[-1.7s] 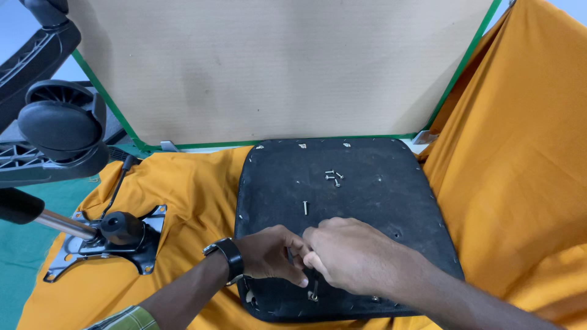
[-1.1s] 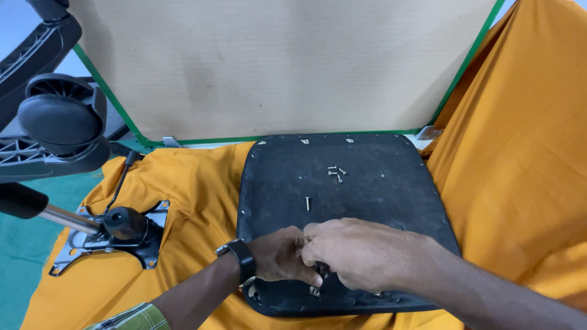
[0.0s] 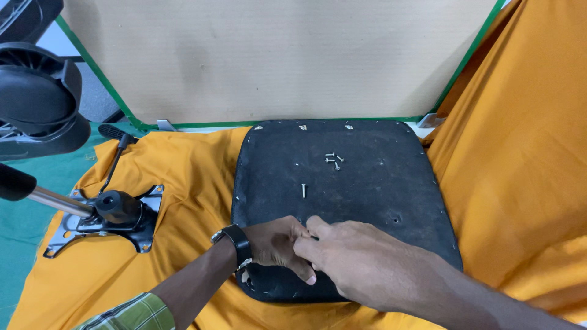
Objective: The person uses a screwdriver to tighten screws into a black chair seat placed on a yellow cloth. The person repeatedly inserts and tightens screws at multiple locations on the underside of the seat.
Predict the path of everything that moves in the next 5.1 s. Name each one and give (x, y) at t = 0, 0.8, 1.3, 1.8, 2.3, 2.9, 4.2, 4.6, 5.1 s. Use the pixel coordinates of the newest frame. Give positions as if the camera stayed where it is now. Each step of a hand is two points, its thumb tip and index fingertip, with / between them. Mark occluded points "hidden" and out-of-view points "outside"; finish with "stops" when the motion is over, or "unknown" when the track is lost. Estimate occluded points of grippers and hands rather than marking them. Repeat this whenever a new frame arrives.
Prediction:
black-handled screwdriver: (320, 253) (318, 261) (319, 257) (321, 254) (322, 251) (322, 258) (324, 237) (328, 245) (330, 233)
left hand: (312, 282)/(314, 272) (326, 284)/(317, 266) (322, 286)/(322, 271) (319, 284)/(313, 270) (312, 267)/(301, 256) (322, 277)/(316, 260) (322, 266)/(310, 258) (325, 273)/(310, 261) (331, 268)/(307, 251)
right hand: (345, 274)/(315, 259) (305, 233)/(334, 248) (316, 243)/(333, 252) (318, 244)/(336, 254) (336, 260)/(323, 253) (309, 234)/(337, 251) (320, 247)/(322, 218) (331, 261)/(323, 236) (316, 234)/(332, 217)

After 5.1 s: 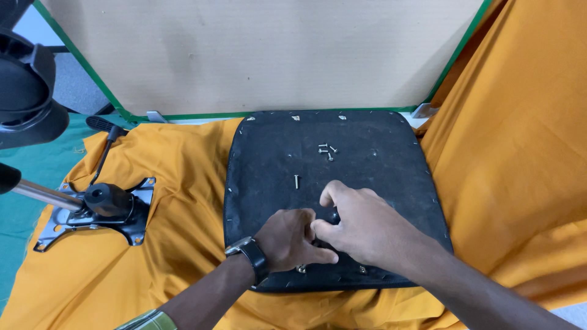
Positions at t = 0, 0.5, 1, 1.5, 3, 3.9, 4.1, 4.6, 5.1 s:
black-handled screwdriver: (328, 225) (309, 228) (335, 205) (337, 207) (318, 232) (316, 227) (315, 227) (316, 223) (310, 226)
left hand: (329, 259)/(305, 243) (289, 269)/(302, 256) (301, 272)/(304, 267) (304, 272)/(311, 268) (308, 278)/(302, 267) (309, 277)/(308, 268) (308, 276)/(307, 268) (306, 273)/(308, 266) (306, 272)/(306, 267)
right hand: (314, 225)/(331, 208) (305, 237)/(308, 214) (319, 210)/(332, 189) (323, 216)/(334, 197) (303, 232)/(319, 211) (300, 228)/(318, 208) (300, 229)/(320, 210) (299, 227)/(321, 219) (292, 238)/(299, 203)

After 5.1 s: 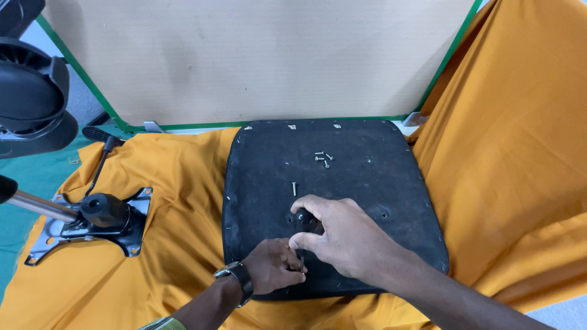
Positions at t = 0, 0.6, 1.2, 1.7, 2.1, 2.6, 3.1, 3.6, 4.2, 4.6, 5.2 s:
black-handled screwdriver: (305, 231) (303, 241) (305, 244) (305, 237) (304, 237) (310, 234) (306, 233) (305, 233) (320, 227) (317, 229) (311, 233)
left hand: (302, 277)/(303, 272) (302, 282)/(302, 264) (306, 263)/(290, 248) (315, 264)/(297, 242) (302, 254)/(288, 250) (322, 251)/(309, 230) (309, 260)/(304, 250) (316, 253)/(307, 233) (296, 282)/(305, 263) (298, 281)/(297, 272) (298, 281)/(302, 269)
right hand: (288, 243)/(294, 208) (312, 244)/(280, 222) (304, 261)/(281, 233) (293, 230)/(294, 225) (308, 240)/(286, 221) (302, 217)/(307, 205) (304, 228)/(300, 197) (293, 220)/(315, 224) (304, 219)/(326, 225) (303, 220)/(325, 225) (296, 224)/(321, 235)

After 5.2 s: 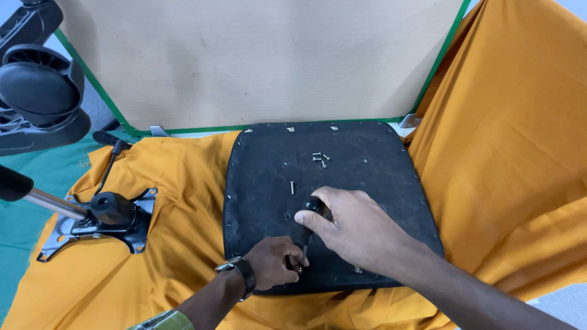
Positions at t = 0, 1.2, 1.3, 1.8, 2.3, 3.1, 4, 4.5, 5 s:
black-handled screwdriver: (309, 225) (307, 228) (307, 228) (306, 231) (309, 233) (309, 235) (313, 236) (311, 243) (311, 245)
left hand: (298, 277)/(303, 266) (303, 274)/(297, 274) (304, 275)/(298, 274) (299, 276)/(301, 270) (309, 259)/(300, 254) (303, 259)/(304, 249) (308, 267)/(304, 252) (305, 266)/(311, 257) (312, 270)/(300, 249)
right hand: (295, 216)/(319, 228) (293, 224)/(319, 235) (293, 224)/(317, 232) (305, 235)/(306, 214) (291, 225)/(299, 210) (315, 238)/(314, 221) (293, 231)/(305, 216) (313, 259)/(308, 243) (293, 229)/(321, 248)

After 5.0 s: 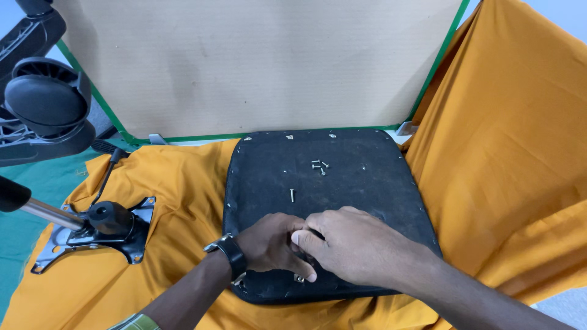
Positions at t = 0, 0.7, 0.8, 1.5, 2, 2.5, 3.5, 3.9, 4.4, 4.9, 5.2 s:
black-handled screwdriver: (309, 251) (311, 245) (311, 243) (307, 252) (313, 239) (311, 239) (319, 229) (315, 229) (315, 236) (319, 231) (322, 232)
left hand: (311, 277)/(298, 255) (311, 274)/(299, 262) (317, 272)/(301, 255) (303, 272)/(303, 270) (321, 264)/(303, 249) (305, 264)/(307, 252) (300, 287)/(292, 277) (298, 286)/(294, 277) (302, 286)/(297, 274) (299, 289)/(296, 271) (299, 281)/(300, 273)
right hand: (291, 236)/(319, 255) (304, 246)/(318, 236) (292, 243)/(317, 249) (306, 257)/(283, 239) (299, 217)/(337, 230) (317, 243)/(313, 223) (321, 231)/(325, 217) (318, 233)/(329, 230) (316, 237)/(328, 234) (320, 232)/(329, 217) (321, 235)/(332, 219)

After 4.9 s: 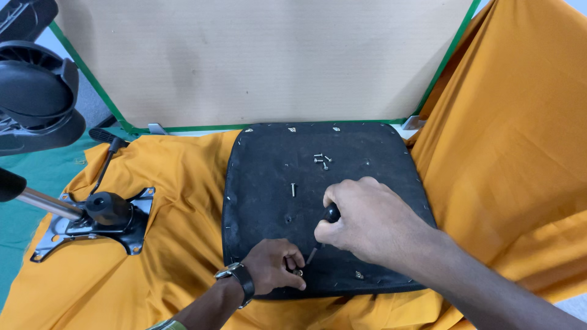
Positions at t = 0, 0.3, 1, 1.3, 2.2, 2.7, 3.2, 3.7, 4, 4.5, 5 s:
black-handled screwdriver: (325, 229) (328, 230) (322, 231) (321, 234) (317, 234) (318, 239) (310, 259) (310, 253) (310, 256) stops
left hand: (301, 286)/(298, 268) (302, 278)/(302, 270) (301, 285)/(296, 272) (304, 280)/(302, 270) (304, 279)/(303, 273) (307, 282)/(305, 276) (308, 279)/(301, 273) (307, 281)/(302, 276) (308, 279)/(304, 274) (306, 285)/(304, 272) (306, 274)/(304, 269)
right hand: (325, 231)/(335, 214) (327, 233)/(338, 216) (322, 235)/(332, 222) (317, 238)/(328, 223) (315, 238)/(326, 235) (322, 249)/(307, 225) (296, 223)/(323, 248) (316, 262)/(303, 240) (289, 250)/(317, 248) (304, 236)/(327, 242) (318, 261)/(310, 248)

